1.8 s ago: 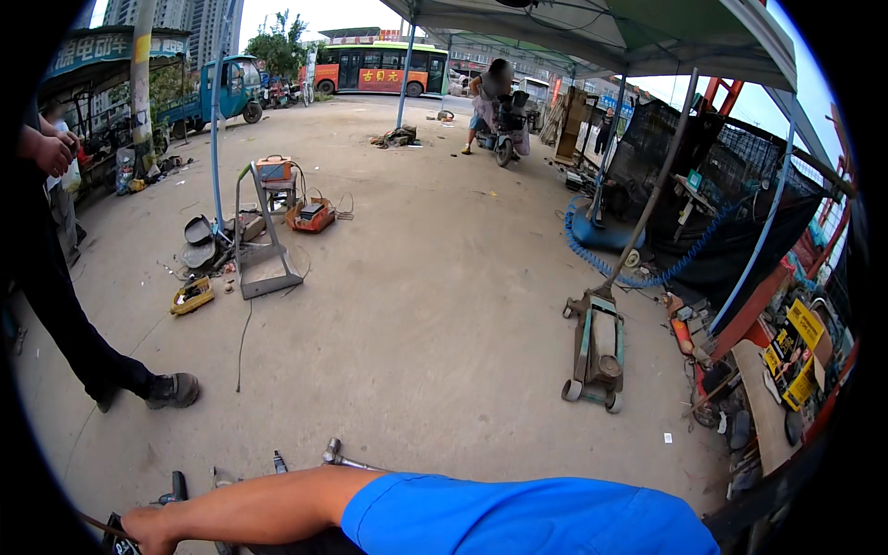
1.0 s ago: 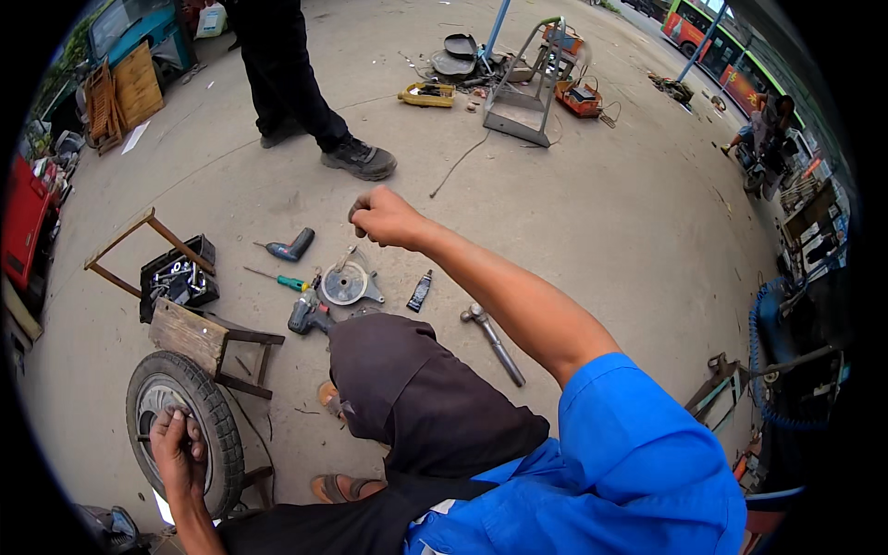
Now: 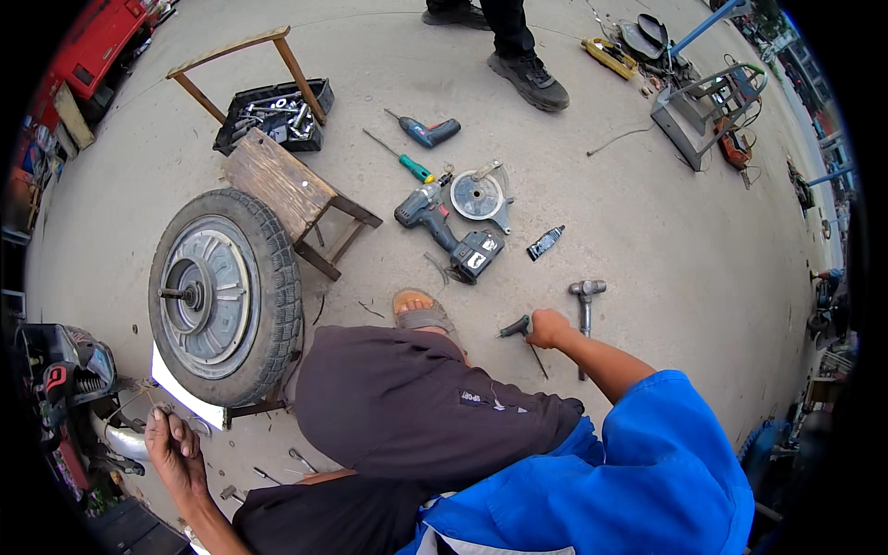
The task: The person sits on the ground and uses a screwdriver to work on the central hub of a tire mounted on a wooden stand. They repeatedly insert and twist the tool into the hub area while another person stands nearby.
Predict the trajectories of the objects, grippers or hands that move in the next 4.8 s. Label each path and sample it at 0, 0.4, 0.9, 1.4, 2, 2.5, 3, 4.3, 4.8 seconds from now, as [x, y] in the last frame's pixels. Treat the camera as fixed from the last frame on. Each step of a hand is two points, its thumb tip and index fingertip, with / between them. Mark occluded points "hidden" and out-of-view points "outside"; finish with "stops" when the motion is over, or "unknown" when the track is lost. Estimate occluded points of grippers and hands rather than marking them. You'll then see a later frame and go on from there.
green-handled T hex key: [520, 327] [522, 331] [537, 265] [216, 98] [164, 203] [161, 248] [162, 255] [151, 266] [158, 262]
handful of small bolts: [178, 444] [180, 425] [181, 416] [171, 369] [202, 309] hidden hidden hidden hidden
left hand: [152, 410]/[162, 410] [160, 392]/[174, 393] [161, 384]/[175, 385] [159, 359]/[163, 347] [208, 282]/[218, 273] [227, 271]/[227, 266] stops
right hand: [528, 339]/[536, 328] [526, 339]/[539, 333] [535, 286]/[537, 289] [234, 119]/[219, 72] [176, 211]/[162, 179] [177, 249]/[153, 216] [185, 255]/[157, 224] [153, 265]/[165, 227] [179, 251]/[201, 230]

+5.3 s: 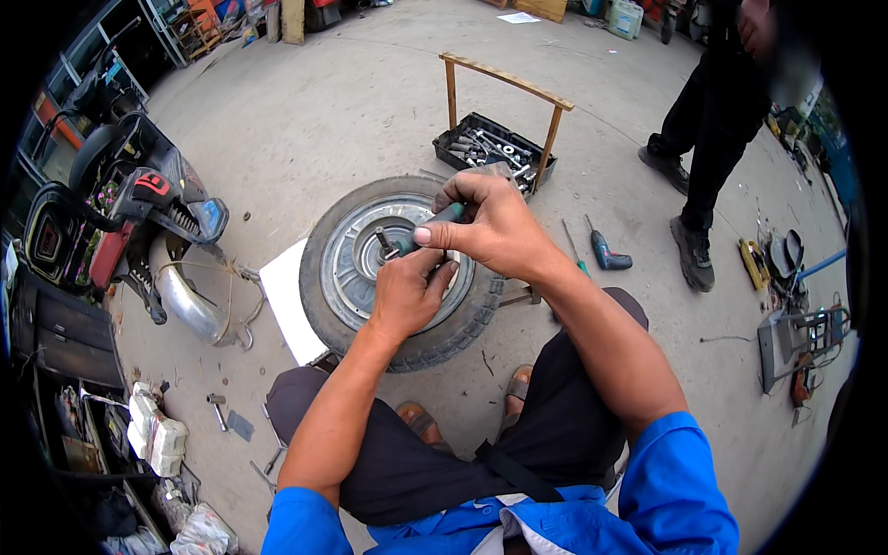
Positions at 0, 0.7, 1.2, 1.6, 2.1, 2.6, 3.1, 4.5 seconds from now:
green-handled T hex key: [437, 225] [443, 222] [439, 225] [447, 218] [425, 232] [433, 224] [442, 206] [438, 241]
right hand: [421, 235]/[445, 213] [464, 216]/[480, 206] [424, 247]/[439, 197] [452, 218]/[452, 194] [449, 244]/[455, 214] [466, 208]/[471, 199] [439, 203]/[435, 181] [445, 238]/[445, 208]

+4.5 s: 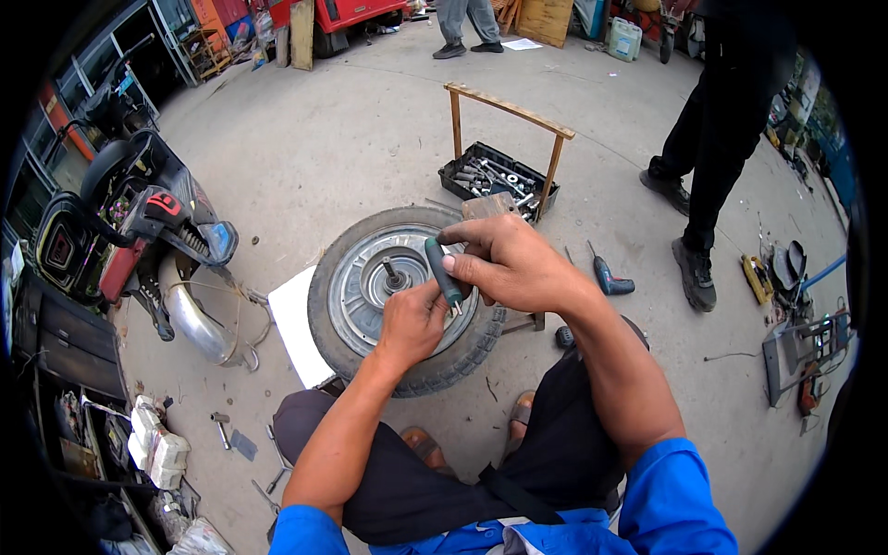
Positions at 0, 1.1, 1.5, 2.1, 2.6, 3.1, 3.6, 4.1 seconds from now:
green-handled T hex key: [443, 271] [458, 222] [474, 221] [465, 224] [461, 226] [457, 231] [454, 234] [401, 263]
handful of small bolts: hidden [376, 362] [383, 380] hidden hidden hidden hidden hidden
left hand: [451, 293]/[447, 295] [375, 352]/[385, 334] [391, 346]/[391, 342] [393, 344]/[393, 338] [404, 345]/[404, 337] stops
right hand: [449, 268]/[450, 239] [473, 186]/[464, 211] [493, 181]/[476, 215] [484, 186]/[464, 224] [477, 189]/[463, 224] [472, 196]/[462, 228] [469, 200]/[458, 229] [414, 247]/[425, 250]

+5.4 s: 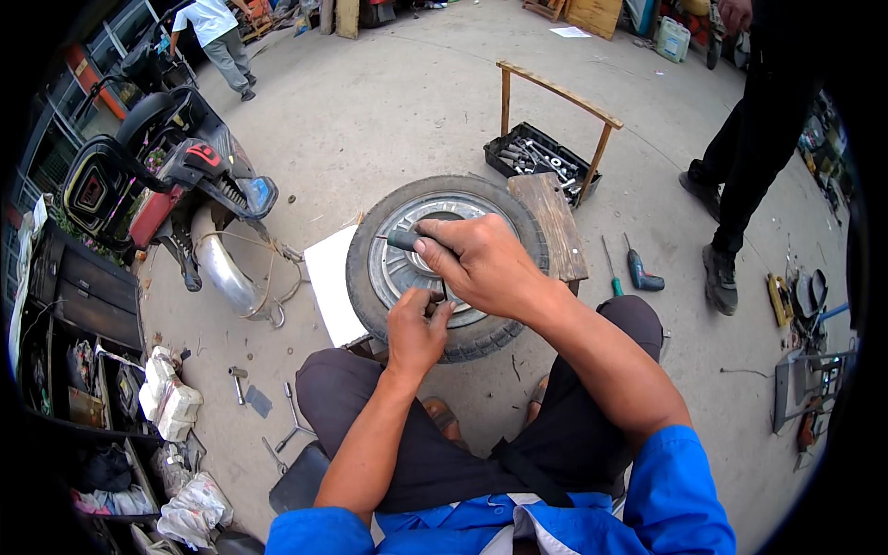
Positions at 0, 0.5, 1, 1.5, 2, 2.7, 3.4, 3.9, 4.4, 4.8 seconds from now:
green-handled T hex key: [411, 241] [417, 241] [429, 271] [405, 270] [425, 289] [409, 285] [413, 260] [403, 278] [421, 262] [412, 294]
left hand: [449, 306]/[440, 300] [446, 296]/[441, 294] [445, 298]/[439, 295] [437, 286]/[431, 290] [439, 282]/[433, 284] [424, 283]/[421, 285] [442, 288]/[437, 286] stops
right hand: [425, 248]/[424, 229] [415, 249]/[420, 218] [407, 264]/[440, 241] [418, 234]/[421, 220] [402, 247]/[403, 239] [413, 241]/[409, 236] [422, 270]/[440, 250] [427, 244]/[439, 226] [436, 262]/[444, 247] [430, 248]/[433, 238]

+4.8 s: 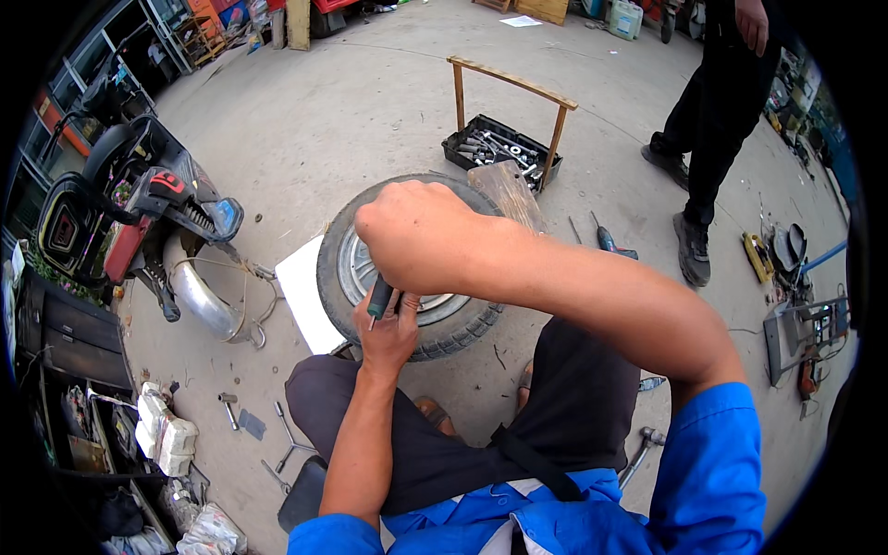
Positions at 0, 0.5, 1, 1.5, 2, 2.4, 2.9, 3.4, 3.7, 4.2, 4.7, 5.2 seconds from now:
green-handled T hex key: [382, 294] [369, 262] [388, 266] [384, 284] [393, 272] [377, 269] [387, 265] [423, 197] [440, 198] [444, 206] [438, 207] [430, 209]
left hand: [417, 286]/[412, 283] [411, 286]/[411, 280] [414, 283]/[415, 280] [415, 285]/[410, 281] [415, 279]/[416, 277] [412, 281]/[413, 279] [409, 281]/[410, 277] [371, 297]/[369, 283] [357, 284]/[364, 288] [358, 282]/[366, 288] [377, 291]/[370, 290] [376, 295]/[367, 290]
right hand: [394, 247]/[396, 237] [408, 271]/[419, 255] [401, 255]/[407, 239] [399, 261]/[411, 250] [399, 238]/[403, 233] [393, 267]/[408, 242] [407, 268]/[412, 251] [407, 208]/[440, 203] [433, 191]/[447, 209] [438, 201]/[463, 217] [431, 206]/[451, 216] [423, 223]/[438, 214]

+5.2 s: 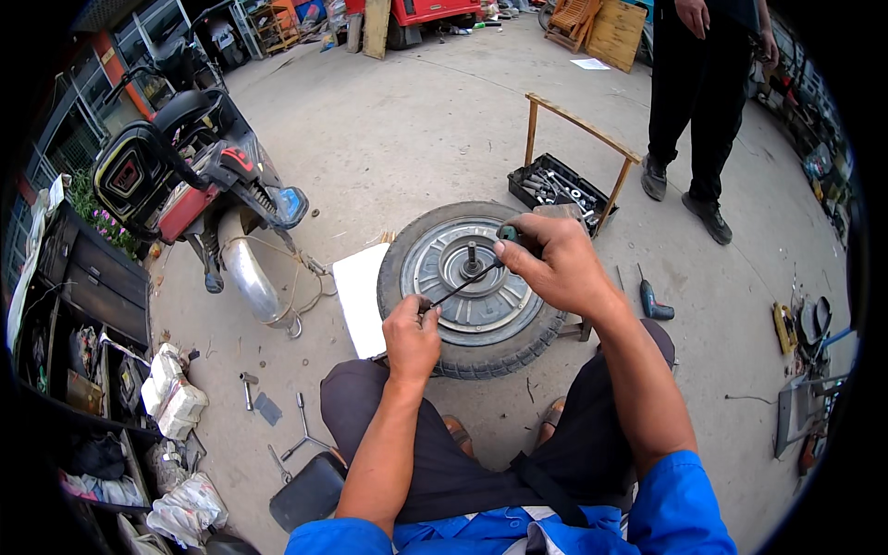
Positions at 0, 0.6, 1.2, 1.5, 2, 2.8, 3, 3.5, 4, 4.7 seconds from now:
green-handled T hex key: [509, 239] [392, 244] hidden hidden hidden [393, 247] [415, 296] [395, 246] [394, 257] [405, 265]
left hand: [434, 309]/[427, 303] [430, 311]/[425, 299] [420, 309]/[415, 308] [419, 313]/[419, 304] [422, 314]/[424, 303] [425, 301]/[425, 295] [426, 294]/[424, 289] stops
right hand: [502, 250]/[514, 244] [402, 260]/[414, 245] [383, 267]/[387, 252] [390, 269]/[394, 254] [409, 265]/[411, 260] [409, 251]/[432, 243] [410, 247]/[427, 244] [414, 248]/[425, 242] [410, 259]/[431, 246] [430, 270]/[411, 252]

